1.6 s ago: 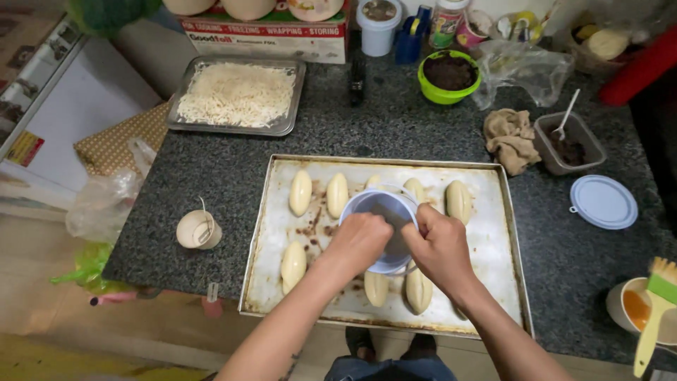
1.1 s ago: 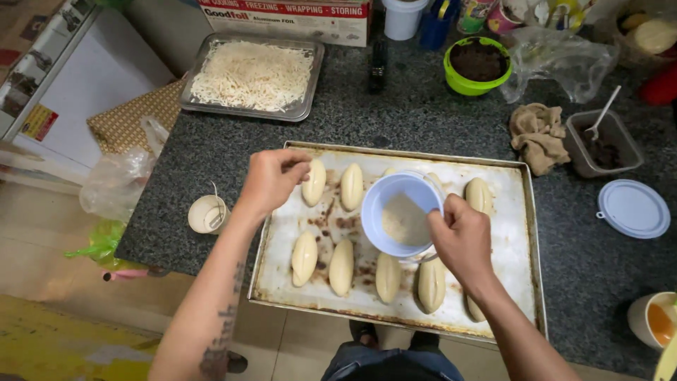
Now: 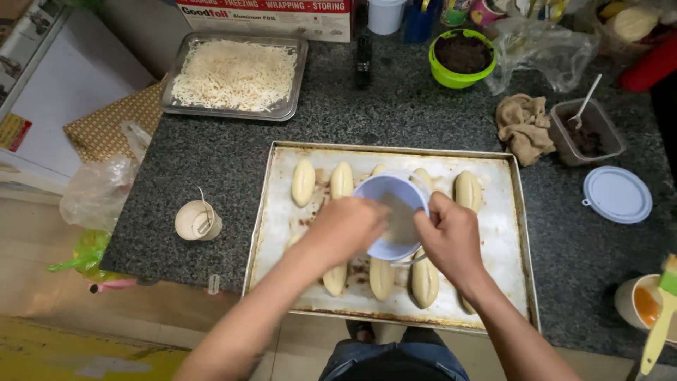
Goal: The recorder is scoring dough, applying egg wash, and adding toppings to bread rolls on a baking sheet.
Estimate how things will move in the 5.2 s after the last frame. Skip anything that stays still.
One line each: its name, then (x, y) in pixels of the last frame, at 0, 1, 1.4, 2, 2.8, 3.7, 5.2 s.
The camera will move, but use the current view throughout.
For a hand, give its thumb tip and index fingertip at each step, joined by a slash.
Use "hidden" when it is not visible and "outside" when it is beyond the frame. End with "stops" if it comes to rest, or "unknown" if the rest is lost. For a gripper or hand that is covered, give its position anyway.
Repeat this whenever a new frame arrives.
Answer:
small light-blue plastic bucket of sesame seeds: (391, 217) (405, 228) (416, 230) (401, 239) (433, 236) (429, 237) (472, 241)
left hand: (379, 222)/(386, 218) (320, 183)/(323, 179) (313, 175)/(317, 170) (393, 242)/(391, 254) (350, 183)/(355, 178) (421, 248)/(424, 243) (377, 181)/(385, 178)
right hand: (420, 216)/(433, 230) (437, 228)/(451, 243) (448, 229)/(460, 245) (431, 241)/(445, 254) (467, 238)/(479, 254) (459, 238)/(474, 255) (508, 246)/(521, 265)

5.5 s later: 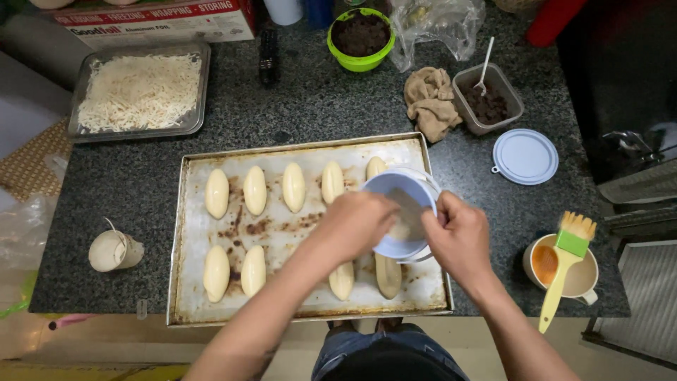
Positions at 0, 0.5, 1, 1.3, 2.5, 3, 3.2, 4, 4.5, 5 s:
small light-blue plastic bucket of sesame seeds: (400, 215) (411, 221) (454, 213) (463, 216) (291, 296) (263, 295) (269, 294) (273, 305) (262, 334) (284, 322)
left hand: (387, 217)/(393, 217) (400, 225)/(409, 219) (376, 170)/(383, 165) (370, 160)/(375, 155) (282, 303)/(287, 295) (178, 293)/(186, 285) (179, 272)/(188, 264) (222, 312)/(239, 295) (269, 332)/(270, 333) (199, 284)/(205, 275)
right hand: (427, 214)/(441, 229) (440, 222)/(454, 237) (489, 219)/(499, 234) (497, 222)/(509, 239) (319, 285)/(336, 297) (293, 287)/(306, 302) (299, 289)/(310, 303) (303, 302)/(314, 315) (291, 328)/(305, 339) (312, 317)/(326, 330)

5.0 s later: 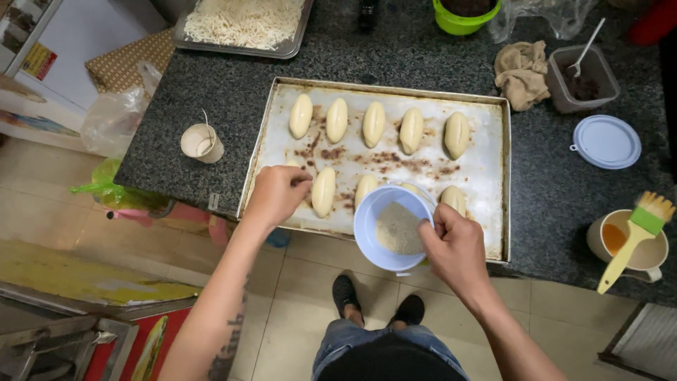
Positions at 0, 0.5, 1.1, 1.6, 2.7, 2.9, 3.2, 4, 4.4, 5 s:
small light-blue plastic bucket of sesame seeds: (395, 228) (401, 225) (394, 234) (411, 237) (435, 228) (433, 229) (432, 240) (467, 227) (476, 229) (470, 244)
left hand: (307, 187)/(311, 182) (302, 180)/(311, 174) (381, 231)/(383, 237) (395, 238)/(401, 239) (378, 194)/(388, 185) (417, 238)/(418, 238) (419, 244)/(418, 252) (372, 186)/(378, 182) (369, 188)/(376, 186) (441, 241)/(436, 255)
right hand: (424, 227)/(437, 240) (431, 226)/(444, 242) (421, 233)/(434, 246) (434, 237)/(447, 251) (457, 228)/(469, 246) (452, 229)/(465, 246) (450, 239)/(464, 255) (489, 231)/(501, 251) (495, 233)/(506, 253) (476, 245)/(491, 262)

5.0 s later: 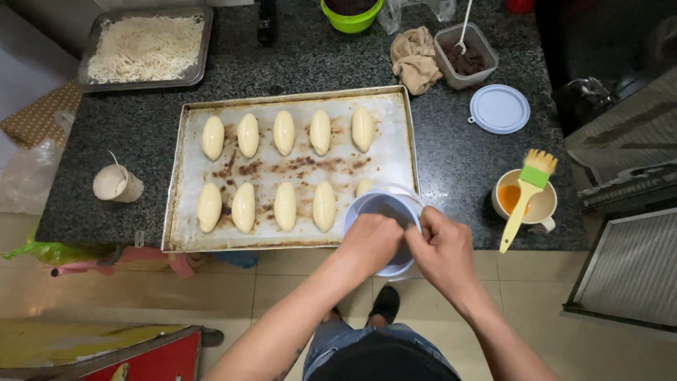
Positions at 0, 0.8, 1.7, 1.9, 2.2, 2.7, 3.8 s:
small light-blue plastic bucket of sesame seeds: (383, 232) (442, 219) (414, 219) (423, 203) (448, 144) (490, 65) (526, 36)
left hand: (389, 234)/(388, 248) (351, 188)/(360, 180) (407, 240)/(422, 225) (414, 216)/(420, 217) (389, 192)/(415, 170) (253, 198)/(258, 191) (212, 142)/(210, 141)
right hand: (411, 231)/(426, 244) (470, 221)/(483, 238) (435, 222)/(451, 234) (442, 210)/(457, 221) (476, 154)/(482, 170) (493, 84)/(488, 85) (421, 192)/(412, 194)

